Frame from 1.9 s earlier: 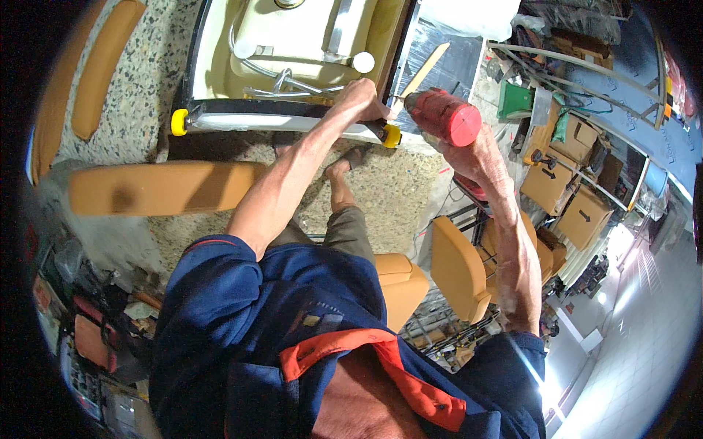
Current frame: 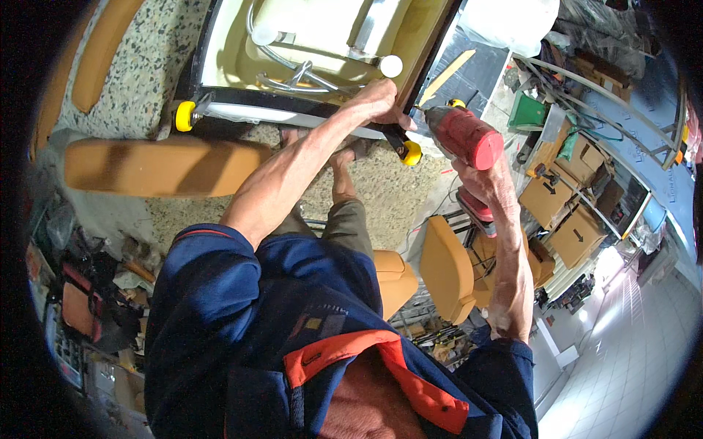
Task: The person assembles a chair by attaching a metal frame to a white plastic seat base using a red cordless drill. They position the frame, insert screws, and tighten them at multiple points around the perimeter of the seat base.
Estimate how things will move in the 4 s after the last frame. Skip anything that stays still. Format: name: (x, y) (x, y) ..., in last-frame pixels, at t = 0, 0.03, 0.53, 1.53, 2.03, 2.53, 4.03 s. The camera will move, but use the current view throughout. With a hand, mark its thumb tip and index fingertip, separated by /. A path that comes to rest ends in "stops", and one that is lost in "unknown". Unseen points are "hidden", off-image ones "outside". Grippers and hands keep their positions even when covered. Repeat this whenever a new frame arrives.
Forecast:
red cordless drill: (466, 138) (466, 139) (462, 128) (444, 229) (415, 250) (416, 253) (426, 232)
left hand: (407, 128)/(391, 115) (409, 128)/(392, 115) (407, 121)/(386, 110) (501, 161)/(506, 155) (436, 110)/(432, 108) (427, 113)/(431, 108) (416, 190)/(422, 189)
right hand: (460, 157)/(462, 134) (460, 155)/(463, 134) (460, 144)/(461, 126) (435, 225)/(432, 219) (413, 244)/(411, 240) (419, 244)/(415, 239) (405, 240)/(406, 227)

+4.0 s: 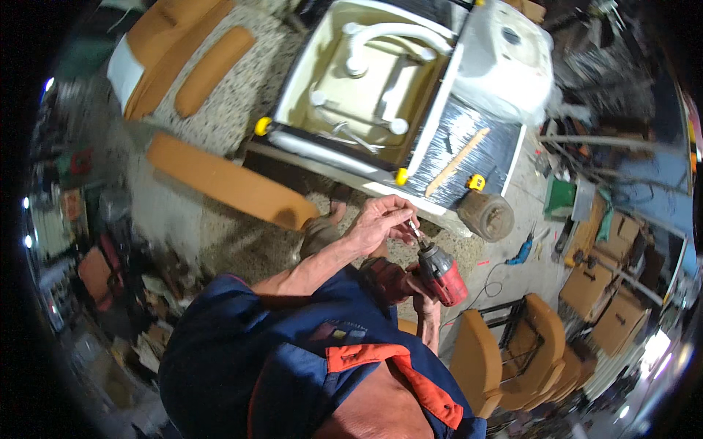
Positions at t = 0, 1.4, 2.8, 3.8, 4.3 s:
red cordless drill: (431, 277) (430, 276) (516, 170) (505, 99) (514, 69)
long brass screw: (409, 221) (394, 198) (495, 92) (469, 59) (467, 49)
left hand: (408, 211)/(414, 212) (394, 199)/(401, 183) (458, 76)/(443, 74) (463, 66)/(455, 73) (462, 69)/(455, 77)
right hand: (409, 281)/(413, 271) (409, 263)/(419, 248) (498, 162)/(499, 160) (488, 101)/(492, 107) (500, 79)/(505, 81)

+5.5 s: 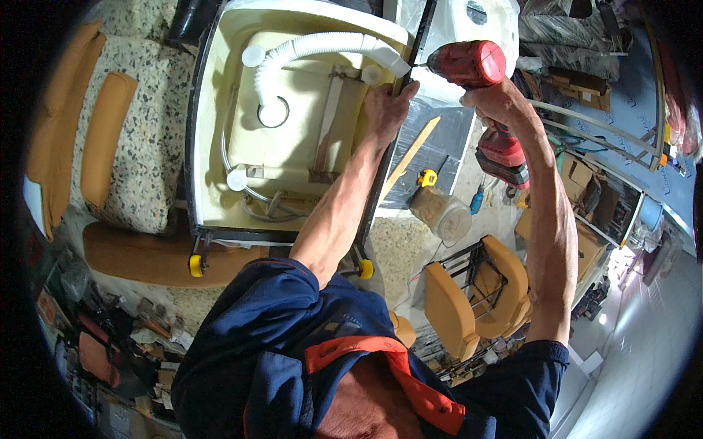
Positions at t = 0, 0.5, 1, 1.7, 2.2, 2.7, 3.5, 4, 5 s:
red cordless drill: (475, 75) (471, 76) (471, 72) (513, 148) (434, 154) (414, 152) stops
left hand: (415, 87)/(405, 104) (414, 88)/(405, 100) (413, 87)/(404, 91) (355, 180)/(348, 166) (316, 234)/(317, 221) (318, 233)/(321, 220) (380, 62)/(383, 49) (349, 57)/(348, 40) (313, 177)/(311, 170)
right hand: (469, 102)/(474, 99) (467, 102)/(472, 97) (463, 98)/(472, 99) (481, 126)/(488, 119) (414, 141)/(417, 140) (394, 161)/(406, 153) (437, 214)/(437, 209) (433, 212)/(434, 210) (444, 211)/(447, 216)

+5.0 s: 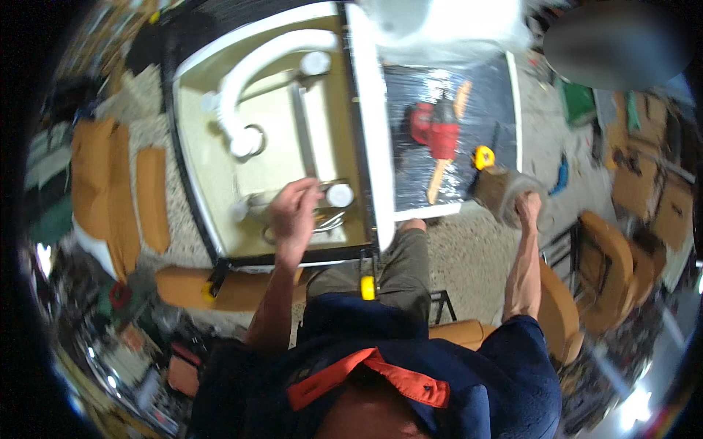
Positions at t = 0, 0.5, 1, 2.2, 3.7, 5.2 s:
thin wooden strip: (443, 162) (443, 162) (443, 162) (443, 162) (227, 222) (219, 176)
long brass screw: hidden (476, 106) (446, 64) (442, 66) hidden hidden
left hand: (310, 191)/(310, 184) (312, 202)/(313, 195) (312, 241)/(309, 232) (309, 237)/(309, 230) (186, 177)/(174, 160) (214, 140)/(187, 127)
right hand: (516, 193)/(521, 198) (486, 108)/(481, 106) (444, 71)/(443, 74) (449, 76)/(443, 78) (239, 220)/(247, 213) (212, 173)/(219, 171)

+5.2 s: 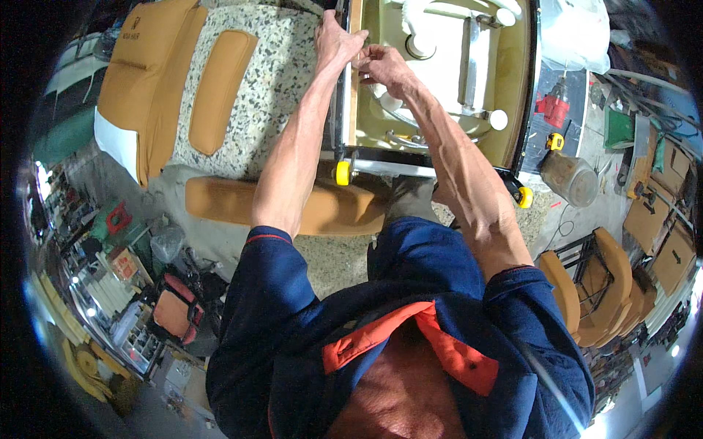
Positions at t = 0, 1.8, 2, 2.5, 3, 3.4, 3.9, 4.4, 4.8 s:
thin wooden strip: (355, 68) (342, 86) (340, 86) (345, 91) (346, 56) (354, 68) (361, 52) (363, 47) (360, 36)
left hand: (365, 31)/(331, 11) (357, 39)/(339, 25) (358, 31)/(344, 20) (357, 30)/(345, 21) (354, 34)/(322, 15) (397, 112)/(398, 108) (337, 86)/(349, 81) (340, 83)/(346, 81) (336, 66)/(351, 56)
right hand: (352, 61)/(358, 63) (348, 67)/(347, 69) (346, 64)/(345, 64) (349, 65)/(345, 68) (336, 79)/(342, 67) (340, 74)/(347, 66) (344, 69)/(353, 60) (340, 47)/(349, 47) (341, 48)/(351, 48)

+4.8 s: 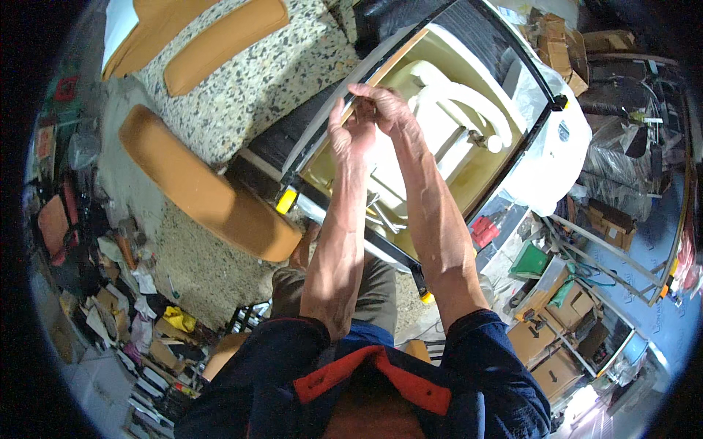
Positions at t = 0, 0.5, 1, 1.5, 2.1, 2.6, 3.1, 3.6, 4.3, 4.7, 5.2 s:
thin wooden strip: (368, 86) (367, 87) (365, 87) (367, 86) (361, 84) (349, 106) (348, 111) (347, 113) (350, 106) stops
left hand: (334, 98)/(350, 97) (335, 100)/(345, 94) (353, 72)/(373, 74) (356, 70)/(377, 67) (353, 73)/(375, 68) (362, 72)/(377, 66) (368, 75)/(372, 75) (350, 92)/(363, 88) (322, 115)/(338, 101) (321, 115)/(341, 97) (317, 119)/(345, 100)
right hand: (351, 87)/(356, 92) (382, 55)/(380, 60) (383, 57)/(382, 63) (382, 52)/(382, 64) (450, 275)/(448, 280) (440, 273)/(438, 278) (442, 115)/(440, 107) (379, 55)/(381, 61) (378, 55)/(379, 55) (374, 57)/(375, 57) (479, 254)/(474, 262)

